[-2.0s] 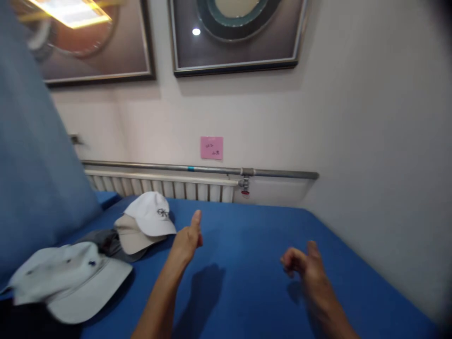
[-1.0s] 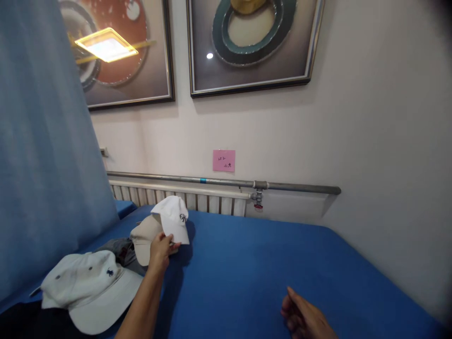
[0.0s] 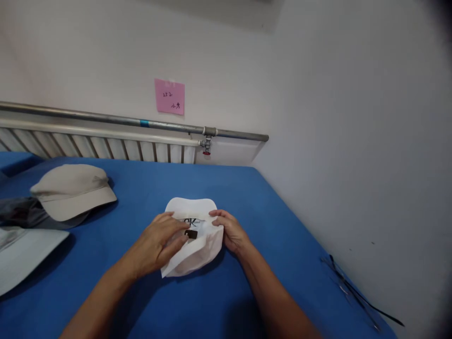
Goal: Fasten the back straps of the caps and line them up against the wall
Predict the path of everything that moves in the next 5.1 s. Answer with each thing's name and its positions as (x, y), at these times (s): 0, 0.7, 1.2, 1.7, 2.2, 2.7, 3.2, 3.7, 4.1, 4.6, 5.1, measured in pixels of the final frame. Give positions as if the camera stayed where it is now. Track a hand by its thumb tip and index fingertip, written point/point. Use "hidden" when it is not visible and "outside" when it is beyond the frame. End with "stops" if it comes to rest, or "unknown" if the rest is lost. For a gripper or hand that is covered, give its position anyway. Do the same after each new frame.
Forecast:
white CK baseball cap: (194, 237) (180, 238) (180, 235) (180, 246) (179, 249) (179, 250) (182, 249) stops
left hand: (183, 237)/(190, 228) (168, 240)/(166, 242) (167, 233)/(168, 239) (165, 241)/(169, 244) (164, 242)/(164, 241) (167, 244)/(169, 243) (170, 243)/(172, 241) (169, 242)/(168, 242) (170, 243)/(170, 242) stops
right hand: (214, 222)/(212, 213) (212, 224)/(207, 215) (186, 265)/(179, 260) (187, 240)/(186, 236) (194, 225)/(198, 229) (188, 232)/(187, 233) (185, 236)/(186, 241) (183, 242)/(183, 246) (181, 246)/(183, 250) (180, 246)/(181, 250) (176, 248)/(179, 252)

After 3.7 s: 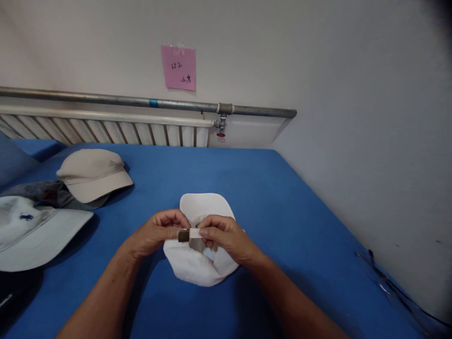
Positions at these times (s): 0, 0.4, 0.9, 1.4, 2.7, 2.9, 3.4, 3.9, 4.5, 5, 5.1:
white CK baseball cap: (202, 241) (203, 241) (203, 241) (204, 242) (205, 243) (204, 242) (208, 242) (212, 240) (203, 248) (198, 252) (199, 252)
left hand: (186, 231)/(185, 230) (188, 231)/(188, 230) (187, 233)/(187, 232) (189, 234)/(189, 231) (192, 235)/(191, 231) (189, 233)/(187, 230) (188, 237)/(189, 231) (185, 249)/(196, 237) (190, 236)/(189, 245) (196, 245)/(197, 254) (196, 246)/(198, 256)
right hand: (201, 231)/(202, 235) (199, 235)/(201, 239) (198, 235)/(199, 238) (195, 237)/(197, 241) (200, 238)/(201, 229) (211, 224)/(206, 223) (230, 241)/(216, 231) (244, 230)/(235, 223) (238, 225)/(230, 222) (198, 267)/(202, 257) (199, 266)/(206, 259)

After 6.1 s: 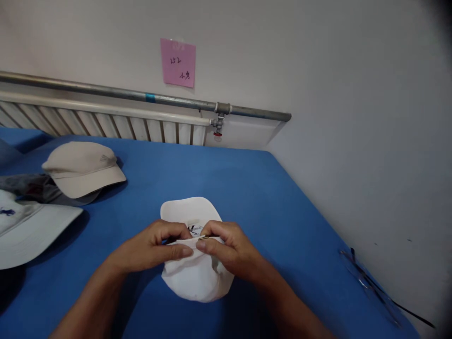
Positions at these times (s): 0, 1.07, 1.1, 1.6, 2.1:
white CK baseball cap: (195, 250) (196, 251) (196, 251) (165, 257) (166, 228)
left hand: (193, 251)/(193, 254) (182, 257)/(179, 262) (182, 256)/(177, 262) (100, 224)/(119, 220) (112, 192)/(116, 174)
right hand: (199, 243)/(204, 248) (226, 226)/(228, 222) (226, 225)/(228, 221) (215, 221)/(207, 210) (214, 229)/(203, 217)

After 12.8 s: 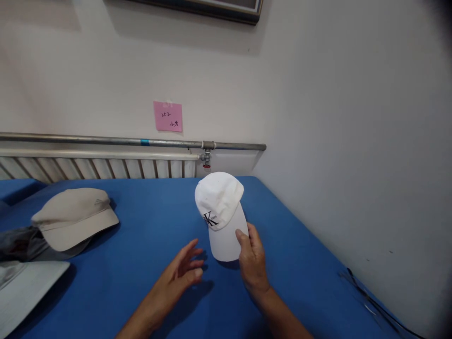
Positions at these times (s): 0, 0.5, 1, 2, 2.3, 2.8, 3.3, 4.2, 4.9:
white CK baseball cap: (222, 213) (192, 213) (190, 235) (188, 237) (188, 239) (183, 243) (179, 248) (176, 245) (180, 244)
left hand: (199, 262)/(197, 240) (193, 256)/(195, 239) (190, 254)/(188, 254) (176, 241)/(174, 241) (174, 244)/(173, 242) (169, 240)/(165, 238) (157, 245)/(154, 237) (177, 255)/(186, 244) (188, 260)/(191, 242)
right hand: (238, 229)/(234, 222) (223, 251)/(212, 239) (193, 278)/(185, 264) (212, 242)/(209, 245) (209, 244)/(207, 247) (206, 255)/(200, 254) (203, 260)/(198, 259) (201, 263)/(201, 268) (208, 254)/(203, 255)

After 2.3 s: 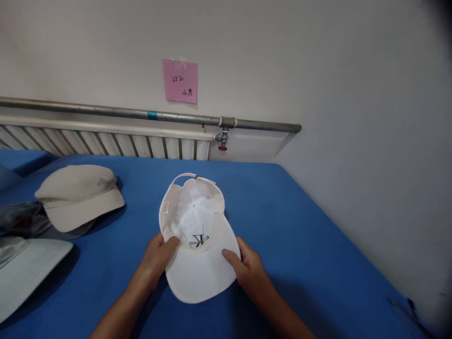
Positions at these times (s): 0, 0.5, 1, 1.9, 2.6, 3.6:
white CK baseball cap: (198, 235) (192, 239) (187, 245) (183, 242) (188, 244) (153, 247)
left hand: (181, 239)/(181, 235) (175, 234)/(172, 230) (162, 238)/(159, 228) (184, 254)/(195, 242) (198, 268)/(202, 243) (121, 242)/(138, 229)
right hand: (224, 247)/(220, 248) (219, 259)/(212, 254) (215, 265)/(209, 261) (212, 269)/(212, 273) (223, 263)/(216, 262) (199, 272)/(194, 256)

